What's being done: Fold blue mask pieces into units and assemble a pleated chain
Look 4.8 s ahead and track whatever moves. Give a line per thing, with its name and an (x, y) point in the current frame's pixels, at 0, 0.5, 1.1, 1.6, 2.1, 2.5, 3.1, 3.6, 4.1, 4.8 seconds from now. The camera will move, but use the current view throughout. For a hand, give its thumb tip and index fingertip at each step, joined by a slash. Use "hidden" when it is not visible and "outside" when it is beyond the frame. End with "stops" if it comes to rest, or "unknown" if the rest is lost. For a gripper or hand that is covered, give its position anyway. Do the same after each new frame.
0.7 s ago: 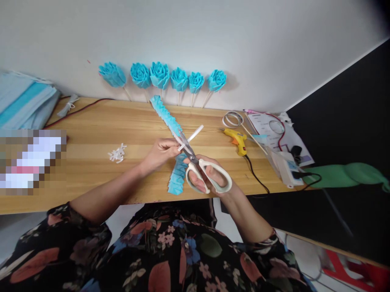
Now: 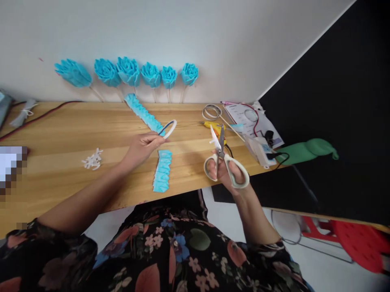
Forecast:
white-handled scissors: (222, 156) (218, 161) (212, 154) stops
thin white tape roll: (168, 130) (176, 127) stops
small white tape piece: (212, 141) (212, 144) (185, 153) (175, 152) (166, 147) (174, 130) (164, 138) stops
left hand: (167, 137)/(168, 144) (207, 150)/(206, 145) (185, 157)/(181, 159) (174, 156)/(171, 157) (165, 149)/(164, 152) (153, 140)/(158, 141) stops
right hand: (229, 161)/(213, 152) (221, 166)/(210, 155) (212, 160)/(212, 149) (178, 149)/(178, 151) (168, 144)/(169, 146) (176, 129)/(178, 134) (166, 132)/(167, 139) (168, 132)/(168, 138) (166, 132)/(166, 140) (166, 134)/(165, 141)

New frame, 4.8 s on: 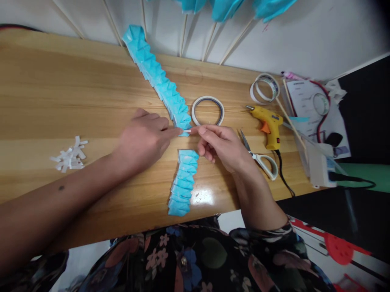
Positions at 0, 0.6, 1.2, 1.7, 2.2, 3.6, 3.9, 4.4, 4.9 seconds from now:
small white tape piece: (187, 131) (184, 130) (187, 132) (185, 132) (186, 129) (172, 126) (172, 129) (171, 130) (175, 127)
long blue pleated chain: (158, 79) (158, 79) (158, 79) (158, 79) (158, 79) (151, 89) (149, 88) (149, 89) (152, 92)
left hand: (171, 131)/(177, 134) (170, 133)/(177, 134) (169, 133)/(178, 134) (164, 131)/(173, 135) (166, 135)/(175, 135) (168, 128)/(162, 137) stops
right hand: (195, 126)/(188, 135) (200, 137)/(185, 133) (207, 133)/(193, 134) (202, 134)/(189, 136) (195, 126)/(192, 127) (178, 131)/(177, 135) (178, 131)/(177, 135) (184, 131)/(181, 137) (177, 131)/(175, 109)

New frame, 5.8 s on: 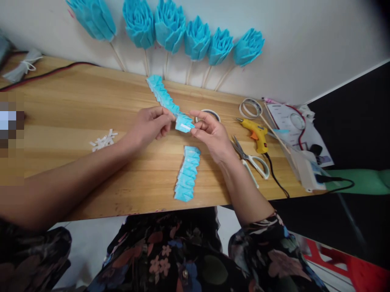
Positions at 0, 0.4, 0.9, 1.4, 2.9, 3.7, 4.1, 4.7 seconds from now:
small white tape piece: (185, 127) (185, 131) (183, 132) (183, 133) (101, 138) hidden hidden hidden
left hand: (175, 120)/(172, 125) (179, 132)/(179, 134) (178, 133)/(177, 134) (174, 133)/(177, 135) (102, 135)/(95, 139) (171, 134)/(178, 131) (174, 130)/(179, 131) (176, 128)/(184, 129)
right hand: (187, 130)/(187, 114) (185, 132)/(182, 115) (186, 134)/(180, 118) (186, 134)/(179, 119) (196, 133)/(189, 120) (197, 132)/(197, 117) (197, 134)/(197, 115) (198, 137)/(197, 118)

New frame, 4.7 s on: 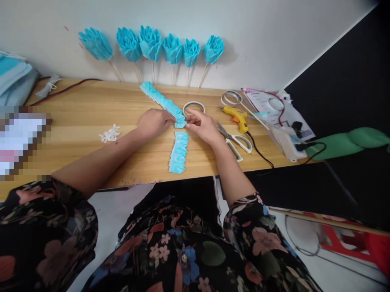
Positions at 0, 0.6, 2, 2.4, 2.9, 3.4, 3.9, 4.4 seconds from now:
thin white tape roll: (194, 110) (194, 111) (205, 108) stops
short blue pleated chain: (179, 153) (179, 153) (179, 153) (182, 150) (184, 144) stops
left hand: (167, 120)/(175, 121) (164, 120)/(172, 120) (168, 124)/(179, 125) (169, 127)/(177, 128) (171, 126)/(176, 130) (168, 124)/(176, 124) (170, 126)/(179, 129) (171, 126)/(179, 129)
right hand: (187, 125)/(184, 110) (197, 120)/(193, 117) (186, 135)/(186, 137) (191, 131)/(191, 132) (189, 126)/(189, 126) (189, 126)/(186, 123) (190, 126)/(186, 123) (196, 123)/(183, 127)

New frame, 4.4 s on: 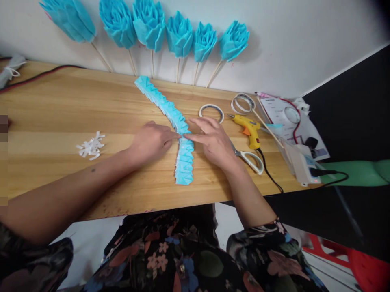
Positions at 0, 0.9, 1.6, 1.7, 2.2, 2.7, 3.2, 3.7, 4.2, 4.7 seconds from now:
left hand: (169, 136)/(179, 138) (169, 138)/(178, 138) (169, 138)/(178, 138) (170, 137)/(178, 138) (168, 138)/(178, 140) (168, 138)/(177, 142) (168, 139)/(173, 144) (165, 140)/(176, 142) (163, 144)/(171, 146) (160, 141)/(173, 143)
right hand: (200, 135)/(183, 137) (200, 137)/(184, 140) (201, 134)/(183, 135) (199, 136)/(183, 140) (208, 119)/(189, 109) (167, 89)/(158, 90) (202, 114)/(183, 102) (193, 149)/(177, 143) (191, 148)/(179, 148) (189, 144)/(185, 143)

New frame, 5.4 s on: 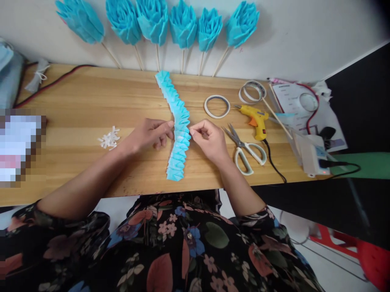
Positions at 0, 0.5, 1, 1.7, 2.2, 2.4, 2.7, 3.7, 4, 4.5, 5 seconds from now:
long blue pleated chain: (174, 99) (173, 99) (173, 100) (171, 100) (169, 99) (169, 99) (169, 100) stops
left hand: (175, 124)/(172, 138) (180, 133)/(176, 126) (179, 134)/(176, 120) (175, 130)/(173, 114) (176, 129)/(175, 115) (177, 128)/(176, 114) (181, 135)/(181, 115) (158, 123)/(162, 104) (151, 114)/(152, 103) (152, 114)/(154, 105) (161, 121)/(167, 115)
right hand: (191, 131)/(192, 134) (189, 130)/(188, 120) (183, 135)/(182, 117) (185, 134)/(187, 112) (191, 128)/(190, 112) (190, 129)/(189, 113) (182, 134)/(182, 115) (193, 129)/(192, 114) (195, 129)/(192, 115) (212, 129)/(209, 112) (187, 173)/(184, 159)

